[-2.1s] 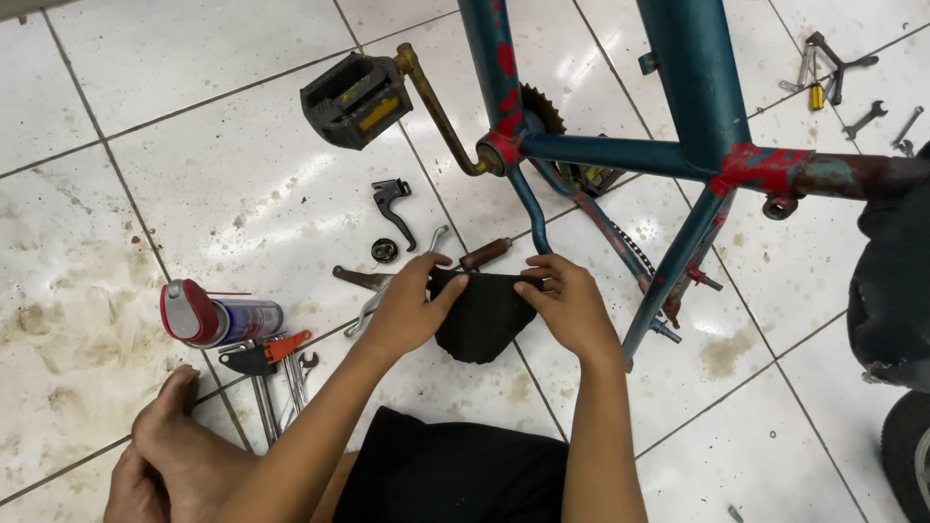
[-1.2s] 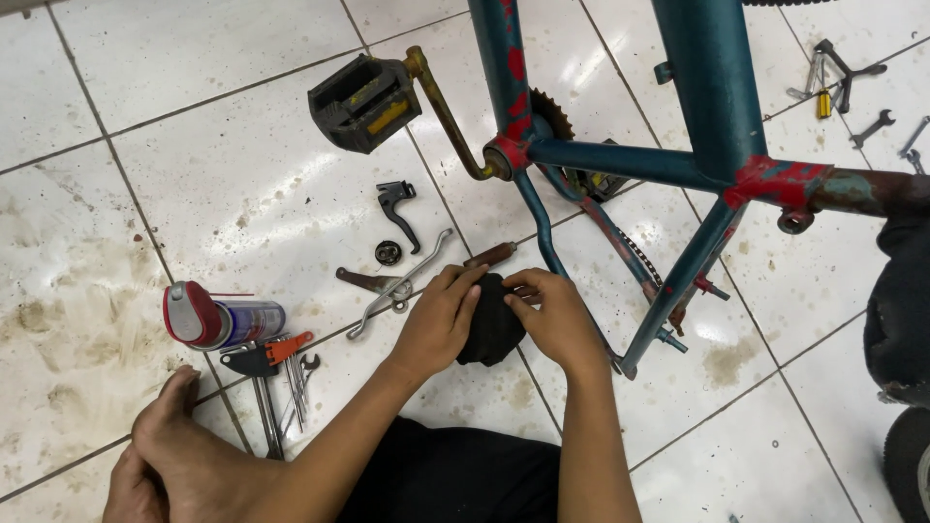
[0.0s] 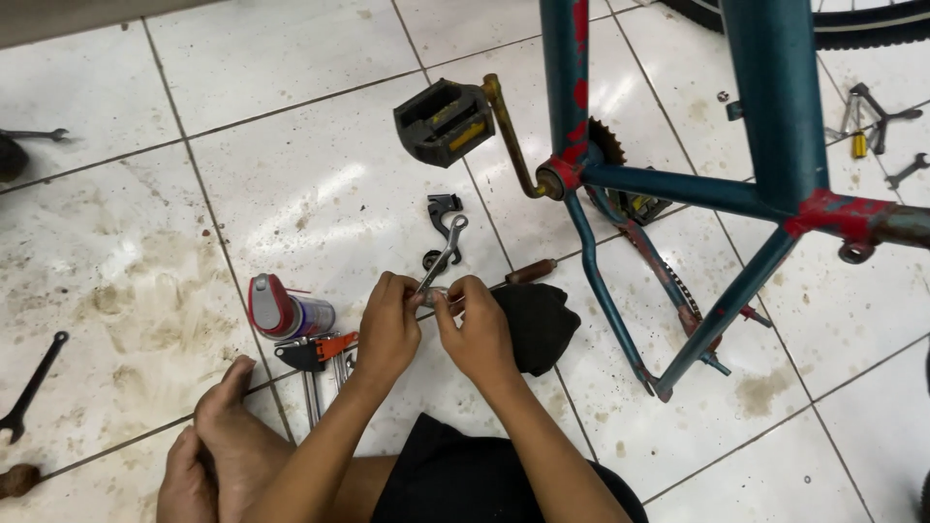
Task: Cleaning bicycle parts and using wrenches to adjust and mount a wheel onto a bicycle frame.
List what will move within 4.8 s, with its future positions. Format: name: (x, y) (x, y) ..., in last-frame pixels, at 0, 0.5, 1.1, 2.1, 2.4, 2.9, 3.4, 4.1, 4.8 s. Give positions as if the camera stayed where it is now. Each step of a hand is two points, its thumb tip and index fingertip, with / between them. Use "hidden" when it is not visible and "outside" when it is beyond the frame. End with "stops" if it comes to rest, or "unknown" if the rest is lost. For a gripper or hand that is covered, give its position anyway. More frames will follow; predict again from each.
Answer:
short silver offset ring wrench: (434, 269) (433, 279) (161, 469) hidden hidden hidden hidden hidden hidden
left hand: (418, 297)/(420, 295) (408, 317)/(412, 321) (194, 483)/(175, 501) outside unknown
right hand: (436, 299)/(450, 297) (411, 304)/(410, 298) (180, 452)/(181, 433) outside unknown

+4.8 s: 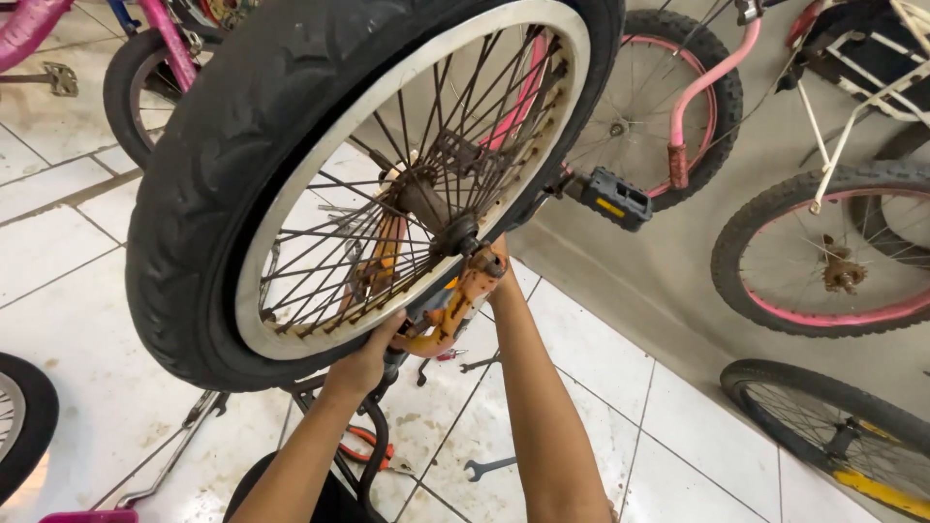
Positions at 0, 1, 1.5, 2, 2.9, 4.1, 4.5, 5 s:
short silver offset ring wrench: hidden hidden (477, 337) (592, 279) (728, 353) (755, 399) (866, 459) (749, 480)
black and orange bicycle with white-rimmed wheel: (429, 276) (434, 260) (512, 265) (600, 278) (703, 341) (722, 373) (723, 368) (456, 295)
left hand: (414, 313)/(397, 324) (414, 332)/(393, 296) (523, 374)/(465, 276) (637, 311)/(627, 269) (780, 394)/(757, 365) (820, 463)/(790, 425) (868, 489)/(869, 468) (758, 508)/(739, 491)
right hand: (486, 248)/(495, 241) (467, 251)/(493, 246) (627, 271)/(617, 269) (726, 362)/(713, 323) outside outside outside (770, 495)/(786, 458)

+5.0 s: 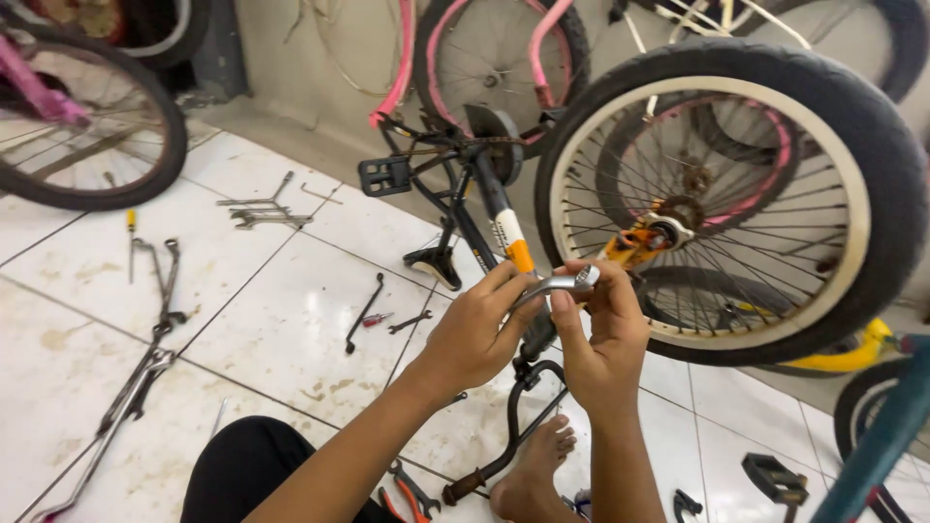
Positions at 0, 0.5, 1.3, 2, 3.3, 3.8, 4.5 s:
short silver offset ring wrench: (543, 288) (295, 308) (91, 314) (54, 337) outside outside outside
long silver offset ring wrench: (105, 440) (105, 440) (105, 440) (135, 396) (201, 391) stops
left hand: (543, 298)/(545, 302) (298, 305)/(310, 333) (81, 320)/(135, 329) (41, 342)/(96, 349) outside outside outside
right hand: (556, 292)/(566, 267) (310, 293)/(314, 280) (154, 354)/(132, 338) (194, 354)/(194, 324) outside outside outside

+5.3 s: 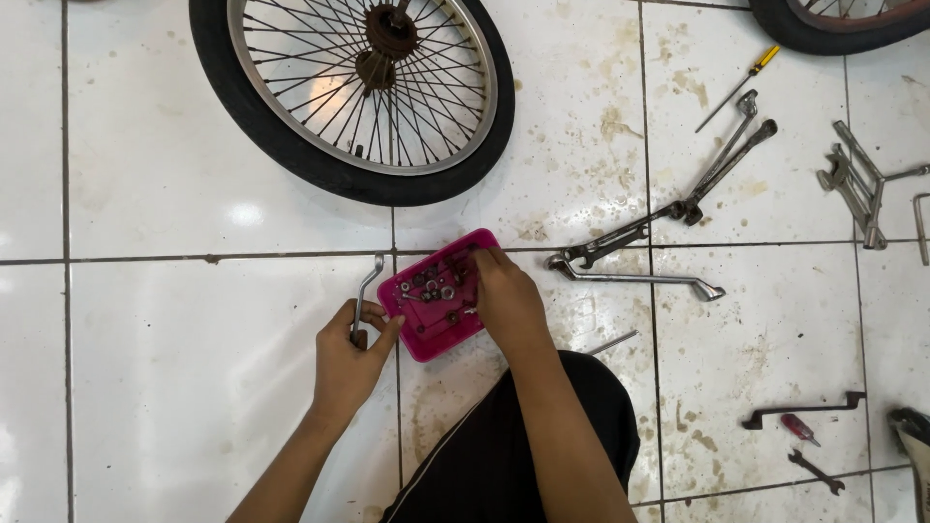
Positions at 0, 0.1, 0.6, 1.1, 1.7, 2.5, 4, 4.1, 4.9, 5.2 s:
short silver offset ring wrench: (360, 301) (359, 300) (361, 299) (360, 301) (383, 299) (402, 274) outside outside outside outside
small metal washer: hidden hidden hidden hidden hidden (443, 301) outside outside outside hidden
small axle nut: hidden hidden hidden hidden hidden (490, 270) outside outside outside outside
left hand: (400, 317)/(387, 319) (400, 316)/(385, 319) (400, 317)/(387, 319) (399, 318)/(386, 320) (414, 310)/(409, 318) (447, 298)/(443, 302) outside outside outside outside
right hand: (485, 272)/(473, 261) (488, 273)/(475, 263) (446, 287)/(427, 279) (451, 281)/(432, 269) (478, 274)/(486, 256) (494, 277)/(489, 262) outside outside outside outside

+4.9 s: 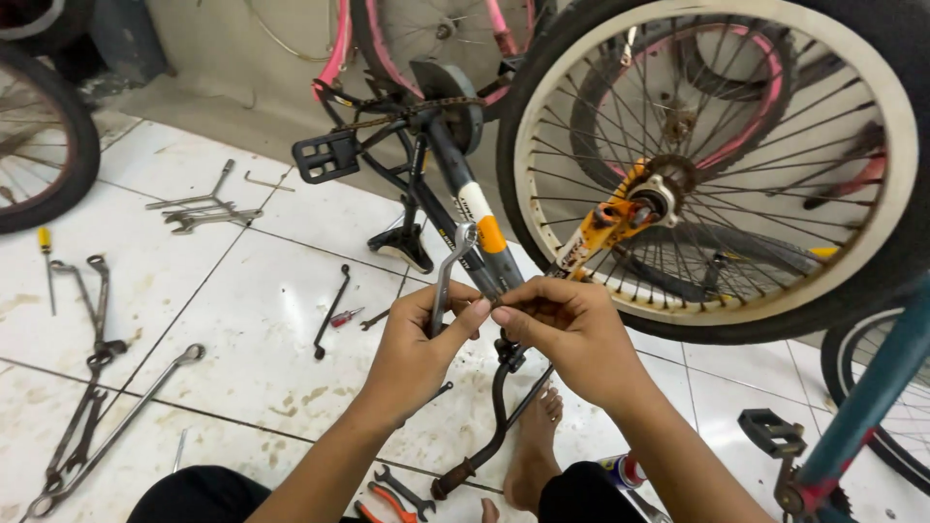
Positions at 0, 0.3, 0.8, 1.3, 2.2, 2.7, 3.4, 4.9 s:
short silver offset ring wrench: (443, 283) (475, 274) (502, 269) (548, 237) (531, 246) (531, 255) (527, 231) (566, 220)
black and orange bicycle with white-rimmed wheel: (559, 240) (559, 240) (559, 240) (546, 241) stops
small axle nut: (496, 305) (527, 291) (538, 282) (634, 238) (632, 235) (633, 242) (639, 256) (631, 252)
left hand: (487, 305)/(488, 310) (500, 296)/(507, 303) (525, 287)/(526, 294) (594, 270)/(579, 236) (580, 291)/(558, 277) (585, 298)/(561, 285) (589, 274)/(566, 246) (622, 256)/(600, 239)
right hand: (499, 318)/(496, 309) (531, 305)/(527, 286) (537, 297)/(535, 276) (639, 248)/(644, 242) (630, 249)/(640, 228) (635, 252)/(643, 233) (646, 258)/(669, 248) (628, 265)/(637, 248)

